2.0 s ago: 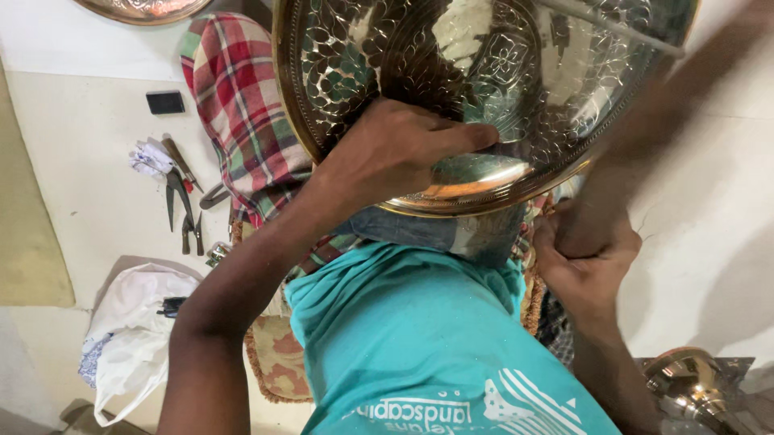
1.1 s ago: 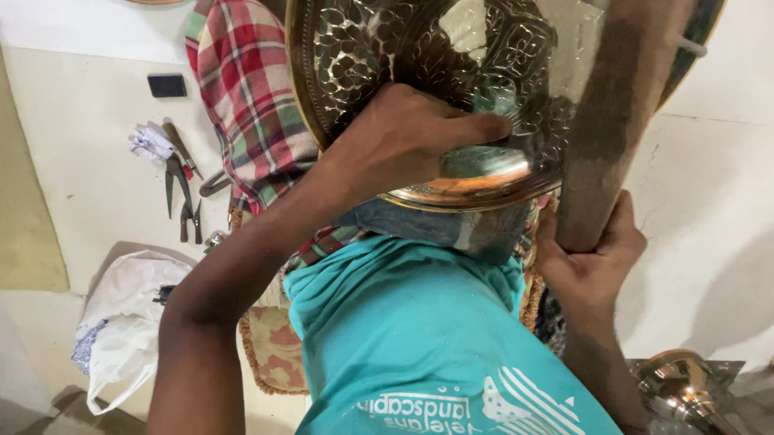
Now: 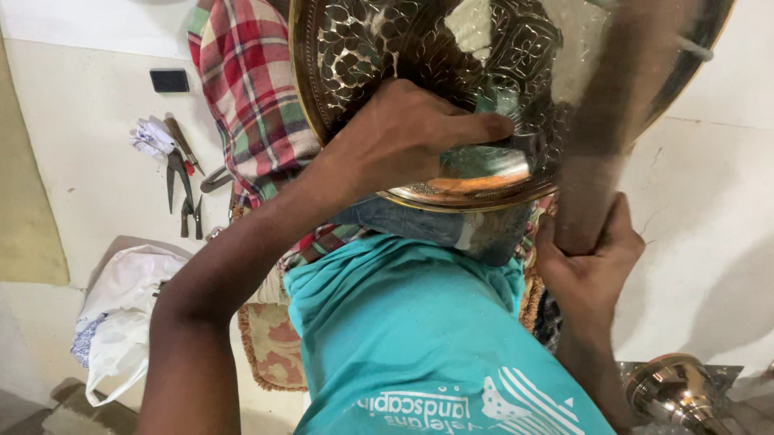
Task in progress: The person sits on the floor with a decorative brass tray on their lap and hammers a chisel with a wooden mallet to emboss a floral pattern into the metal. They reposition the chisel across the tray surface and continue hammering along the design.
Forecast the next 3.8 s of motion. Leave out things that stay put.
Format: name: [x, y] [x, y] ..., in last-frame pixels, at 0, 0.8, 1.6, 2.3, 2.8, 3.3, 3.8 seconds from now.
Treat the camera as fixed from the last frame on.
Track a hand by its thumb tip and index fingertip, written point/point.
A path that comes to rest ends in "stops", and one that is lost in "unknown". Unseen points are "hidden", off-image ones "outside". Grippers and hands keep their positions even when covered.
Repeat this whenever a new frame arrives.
wooden stick mallet: [614, 115] [581, 119] [654, 149] [491, 104] [432, 99] [421, 90] [427, 131]
small metal chisel: [518, 140] [515, 141] [500, 96] [443, 158] [432, 168] [432, 169] hidden
left hand: [444, 143]/[509, 121] [440, 145]/[507, 121] [434, 122]/[489, 84] [411, 179]/[443, 147] [411, 168]/[432, 158] [408, 173]/[433, 155] [413, 172]/[425, 168]
right hand: [549, 222]/[572, 215] [550, 217]/[576, 209] [533, 237]/[554, 237] [541, 212]/[572, 171] [569, 198]/[589, 156] [554, 208]/[569, 151] [557, 210]/[565, 163]

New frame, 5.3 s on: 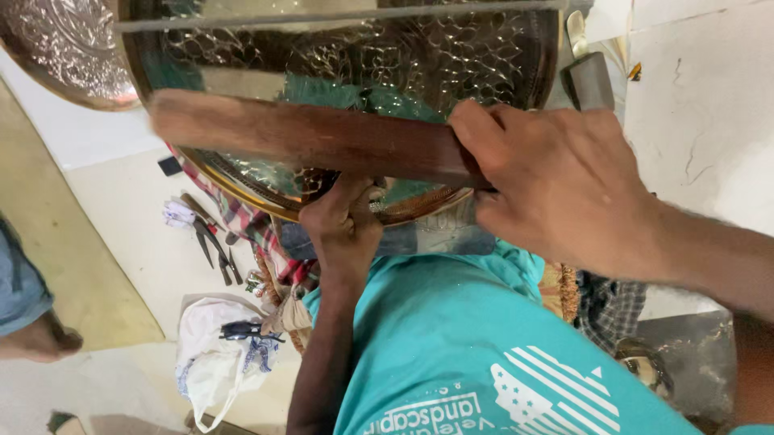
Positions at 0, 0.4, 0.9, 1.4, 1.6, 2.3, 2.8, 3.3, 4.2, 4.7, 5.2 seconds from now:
wooden stick mallet: [327, 139] [398, 74] [370, 80] [340, 101] [356, 114] [382, 147] [448, 124] [410, 126] [388, 116] [388, 141] [380, 139]
small metal chisel: [377, 184] [381, 165] [383, 167] [385, 176] [386, 175] [384, 187] [343, 175] [384, 175] [381, 175] [377, 181] [373, 187]
left hand: [359, 184]/[369, 168] [354, 192]/[368, 168] [359, 192]/[369, 170] [357, 192]/[371, 166] [354, 196]/[373, 166] [349, 198]/[381, 163] [344, 175]/[350, 169] [343, 190]/[375, 163] [341, 195]/[373, 165] [343, 193]/[371, 165] [344, 191]/[370, 171]
right hand: [491, 185]/[478, 136] [478, 183]/[485, 123] [476, 196]/[483, 129] [501, 207]/[492, 161] [506, 212]/[502, 166] [493, 215]/[498, 161] [470, 233]/[490, 199] [491, 223]/[511, 189] [510, 223]/[508, 169] [493, 219]/[505, 169] [509, 233]/[520, 185]

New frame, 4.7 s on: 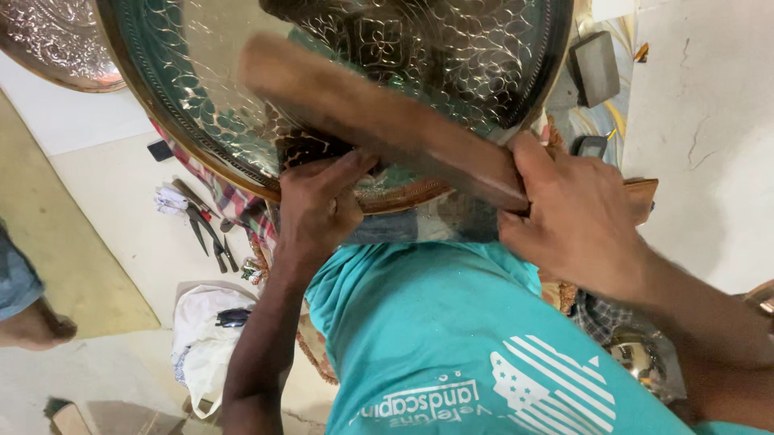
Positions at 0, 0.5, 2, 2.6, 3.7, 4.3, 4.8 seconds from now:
wooden stick mallet: [387, 124] [379, 123] [393, 113] [478, 109] [468, 130] [552, 126] [649, 166]
small metal chisel: [376, 167] [371, 172] [380, 163] [402, 158] [409, 154] [408, 132] [430, 146]
left hand: [341, 179]/[370, 150] [342, 177]/[369, 156] [345, 178]/[381, 144] [341, 184]/[388, 149] [356, 172]/[412, 142] [363, 168]/[408, 111] [361, 162]/[427, 124]
right hand: [494, 205]/[508, 154] [511, 220]/[522, 171] [486, 208]/[503, 164] [493, 213]/[509, 173] [499, 213]/[519, 198] [475, 228]/[494, 221] [493, 222]/[519, 212]

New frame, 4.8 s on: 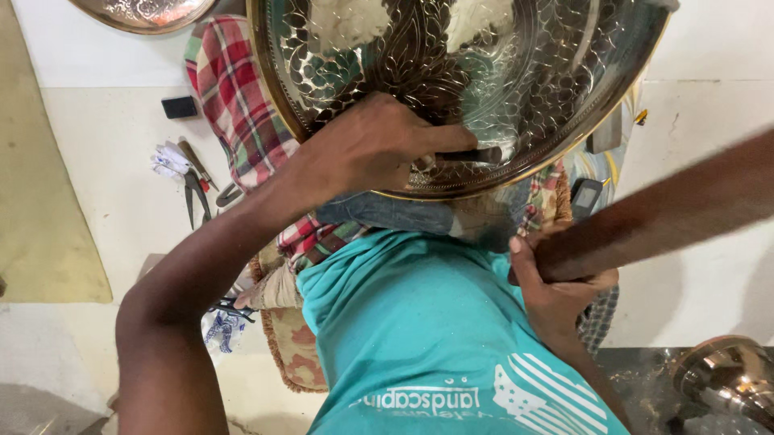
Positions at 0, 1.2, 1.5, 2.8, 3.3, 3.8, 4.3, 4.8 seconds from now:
wooden stick mallet: [665, 208] [574, 137] [538, 142] [532, 130] [649, 159] [530, 152] [532, 151] [520, 122]
small metal chisel: [474, 156] [478, 153] [476, 155] [480, 155] [481, 155] [479, 158] [479, 152] [450, 146]
left hand: [403, 158]/[477, 135] [412, 162]/[483, 129] [401, 153]/[480, 136] [411, 159]/[481, 135] [408, 156]/[477, 132] [413, 167]/[474, 135] [412, 152]/[470, 130] [406, 165]/[452, 128]
right hand: [514, 238]/[539, 234] [518, 233]/[536, 217] [521, 224]/[543, 212] [526, 218]/[549, 201] [521, 224]/[537, 210] [519, 224]/[535, 213] [511, 238]/[532, 209] [503, 228]/[540, 207]

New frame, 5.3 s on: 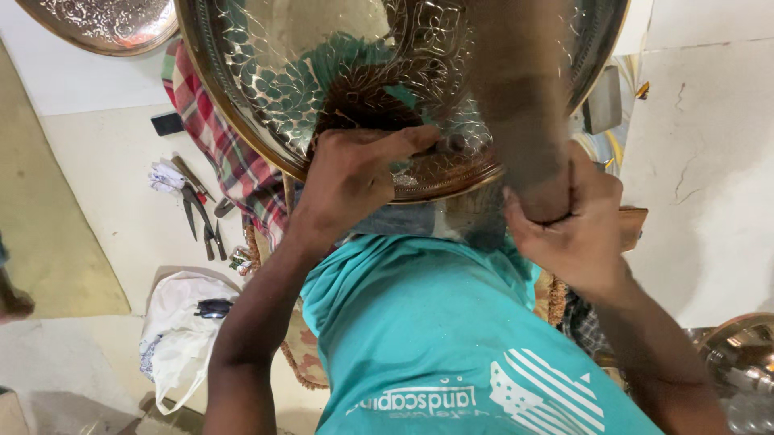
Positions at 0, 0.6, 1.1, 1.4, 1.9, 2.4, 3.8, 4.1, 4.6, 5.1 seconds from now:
wooden stick mallet: [522, 97] [584, 114] [631, 104] [592, 130] [409, 118] [487, 77] [387, 102] [380, 111] [378, 99] [390, 106]
small metal chisel: [445, 144] [424, 147] [384, 117] [416, 131] [403, 158] [411, 145] [395, 158] stops
left hand: [381, 171]/[428, 127] [378, 168]/[419, 133] [394, 148]/[399, 118] [386, 146]/[414, 121] [379, 155]/[406, 131] [377, 158]/[402, 137] [381, 154]/[401, 138] [374, 156]/[397, 142] [376, 156]/[400, 133] [370, 163]/[396, 147]
right hand: [512, 204]/[542, 166] [507, 196]/[527, 191] [499, 207]/[521, 192] [496, 226]/[523, 203] [545, 212]/[555, 159] [529, 184]/[540, 138] [515, 194]/[532, 143] [522, 203]/[532, 144] [514, 207]/[529, 157] [517, 205]/[531, 143]

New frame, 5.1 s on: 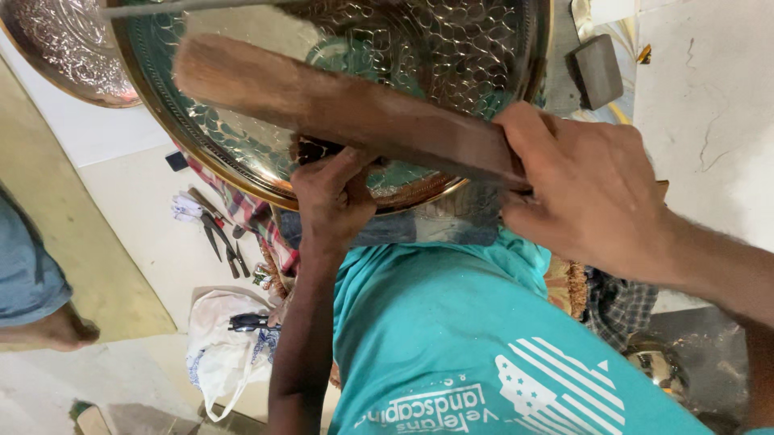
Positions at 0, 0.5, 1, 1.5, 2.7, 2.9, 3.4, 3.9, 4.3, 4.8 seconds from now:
wooden stick mallet: [357, 117] [350, 80] [330, 102] [648, 126] [398, 108] [653, 194] [571, 91] [402, 143] [422, 68] [365, 108]
small metal chisel: [379, 162] [377, 164] [361, 146] [341, 123] [361, 144] [361, 140] [394, 157] [396, 179] [395, 165] [399, 173]
left hand: [356, 171]/[376, 153] [357, 166]/[377, 151] [357, 172]/[376, 150] [343, 132]/[348, 129] [346, 158]/[359, 130] [390, 165]/[370, 137] [385, 174]/[393, 161] [375, 178]/[390, 158] [369, 185]/[387, 161] [370, 186]/[387, 162]
right hand: [502, 196]/[505, 132] [491, 196]/[501, 145] [501, 191]/[506, 136] [464, 187]/[480, 170] [488, 212]/[506, 172] [472, 199]/[504, 186] [485, 200]/[514, 167] [536, 188]/[539, 138] [517, 180]/[527, 130] [535, 198]/[529, 149]

